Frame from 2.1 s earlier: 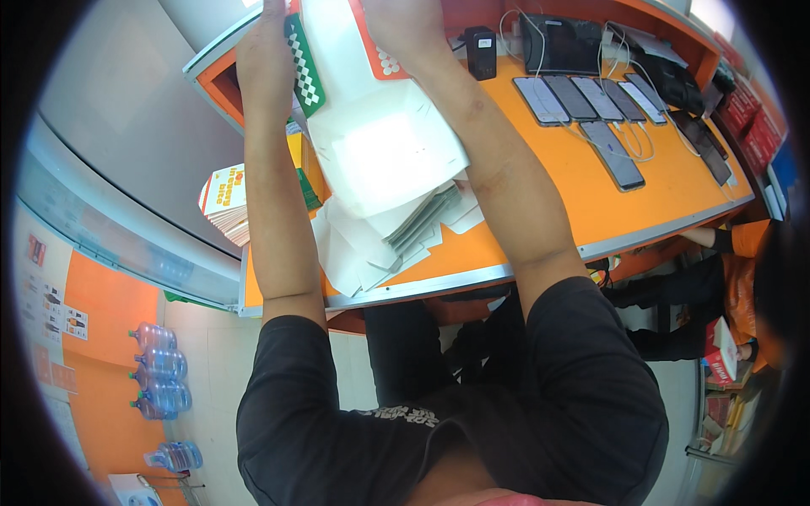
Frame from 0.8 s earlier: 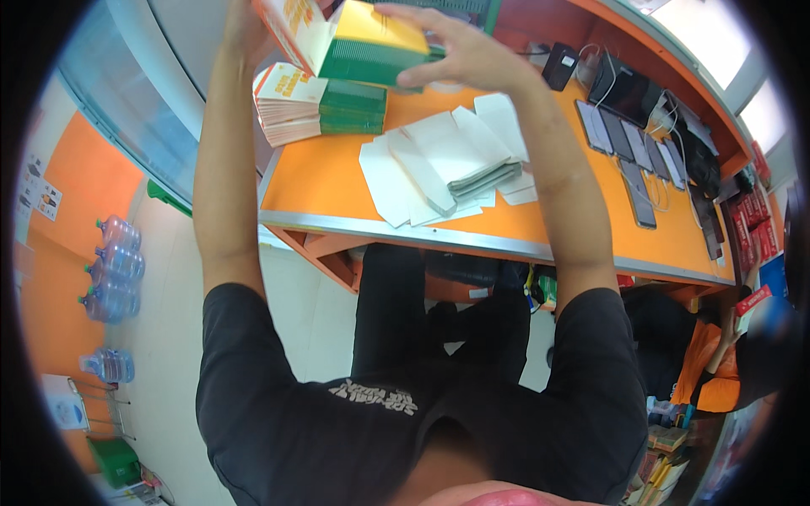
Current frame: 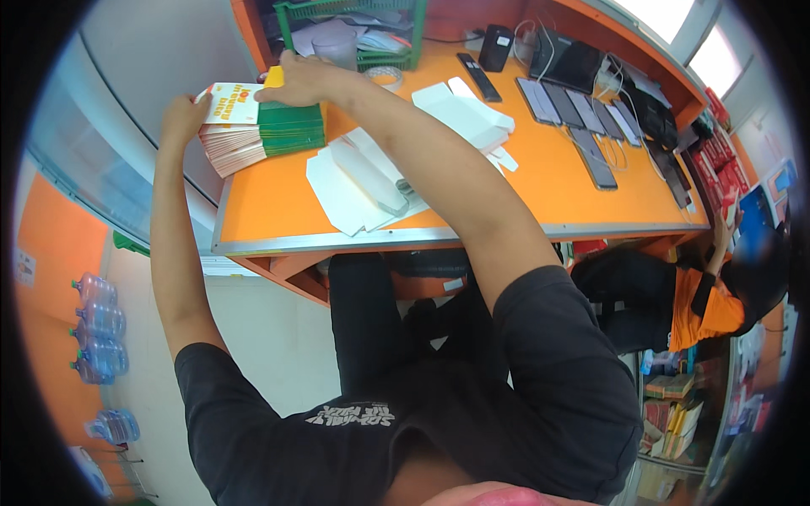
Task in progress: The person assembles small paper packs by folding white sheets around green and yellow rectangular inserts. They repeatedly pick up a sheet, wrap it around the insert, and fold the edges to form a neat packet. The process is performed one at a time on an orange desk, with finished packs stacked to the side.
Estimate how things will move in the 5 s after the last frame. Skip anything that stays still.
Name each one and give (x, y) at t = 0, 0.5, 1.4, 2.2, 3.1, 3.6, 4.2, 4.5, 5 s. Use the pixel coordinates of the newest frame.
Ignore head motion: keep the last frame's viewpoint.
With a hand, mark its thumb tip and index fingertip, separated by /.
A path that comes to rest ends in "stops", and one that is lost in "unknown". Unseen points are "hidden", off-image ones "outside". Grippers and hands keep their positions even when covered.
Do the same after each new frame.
green, yellow and white paper food box: (257, 104) (261, 114) (242, 129) (255, 131) (254, 133) (263, 130) stops
left hand: (209, 95)/(197, 106) (247, 109)/(251, 92) (225, 135)/(228, 131) (229, 121)/(237, 120) (235, 130)/(239, 124) (248, 155)/(256, 127) stops
right hand: (260, 106)/(285, 65) (249, 130)/(261, 101) (240, 121)/(247, 113) (241, 114)/(258, 107) (239, 119)/(256, 112) (244, 117)/(261, 108) stops

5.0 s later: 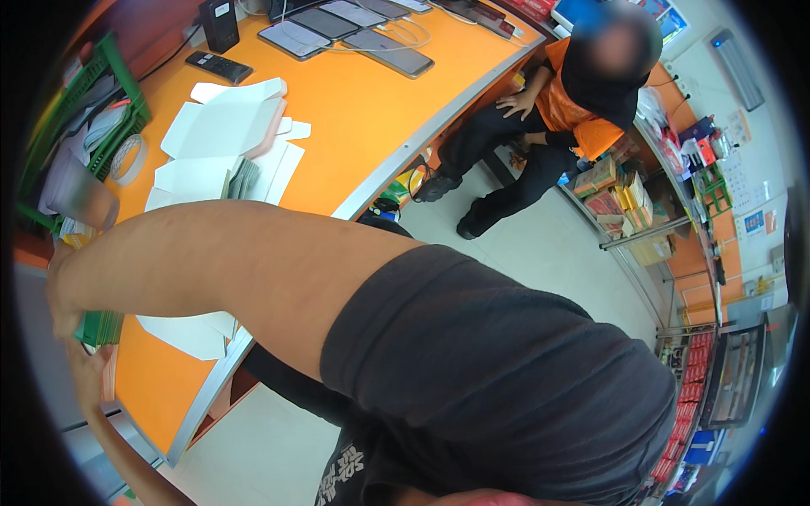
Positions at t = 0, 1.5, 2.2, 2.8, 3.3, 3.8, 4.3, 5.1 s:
green, yellow and white paper food box: (87, 324) (83, 323) (84, 324) (85, 309) (81, 286) (69, 324) stops
green, yellow and white paper food box: (209, 159) (209, 159) (209, 159) (209, 159) (209, 159) (209, 159) (199, 183) (175, 185)
left hand: (101, 344)/(81, 314) (67, 326)/(79, 317) (72, 325)/(80, 315) (75, 317)/(77, 309) (71, 305)/(73, 294) unknown
right hand: (67, 329)/(73, 305) (64, 331)/(67, 300) (67, 330)/(69, 298) (63, 321)/(63, 281) (56, 198)/(78, 203) (232, 179)/(207, 167) (220, 198)/(208, 183) (183, 169)/(177, 165)

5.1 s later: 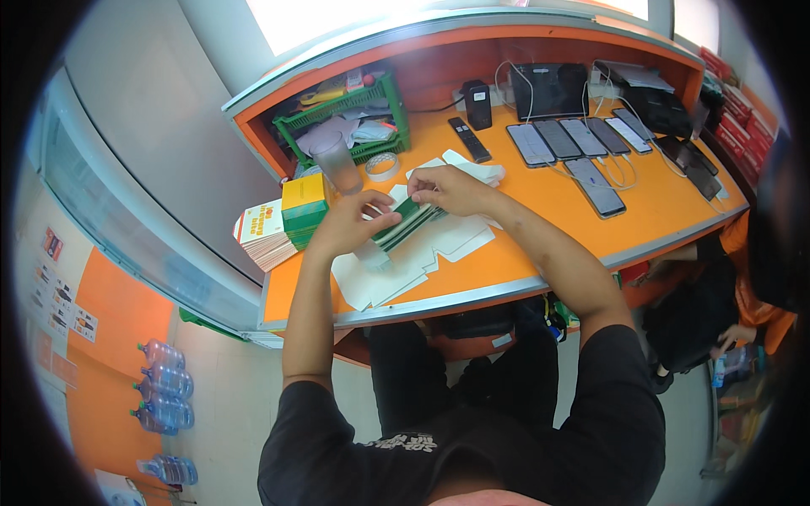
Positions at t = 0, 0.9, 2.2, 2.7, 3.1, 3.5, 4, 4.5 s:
green, yellow and white paper food box: (405, 206) (397, 201) (403, 114) (384, 97) (395, 108) (399, 119) (407, 144) (402, 128)
left hand: (400, 220)/(390, 207) (387, 217)/(378, 220) (334, 72)/(324, 68) (360, 81)/(353, 67) (348, 74)/(354, 63) (360, 74)/(364, 69) (371, 93)/(367, 95) (376, 96)/(369, 86)
right hand: (415, 200)/(413, 195) (406, 208)/(406, 202) (377, 62)/(382, 56) (373, 67)/(377, 62) (379, 62)/(374, 57) (380, 73)/(381, 62) (380, 92)/(386, 82) (380, 92)/(383, 81)

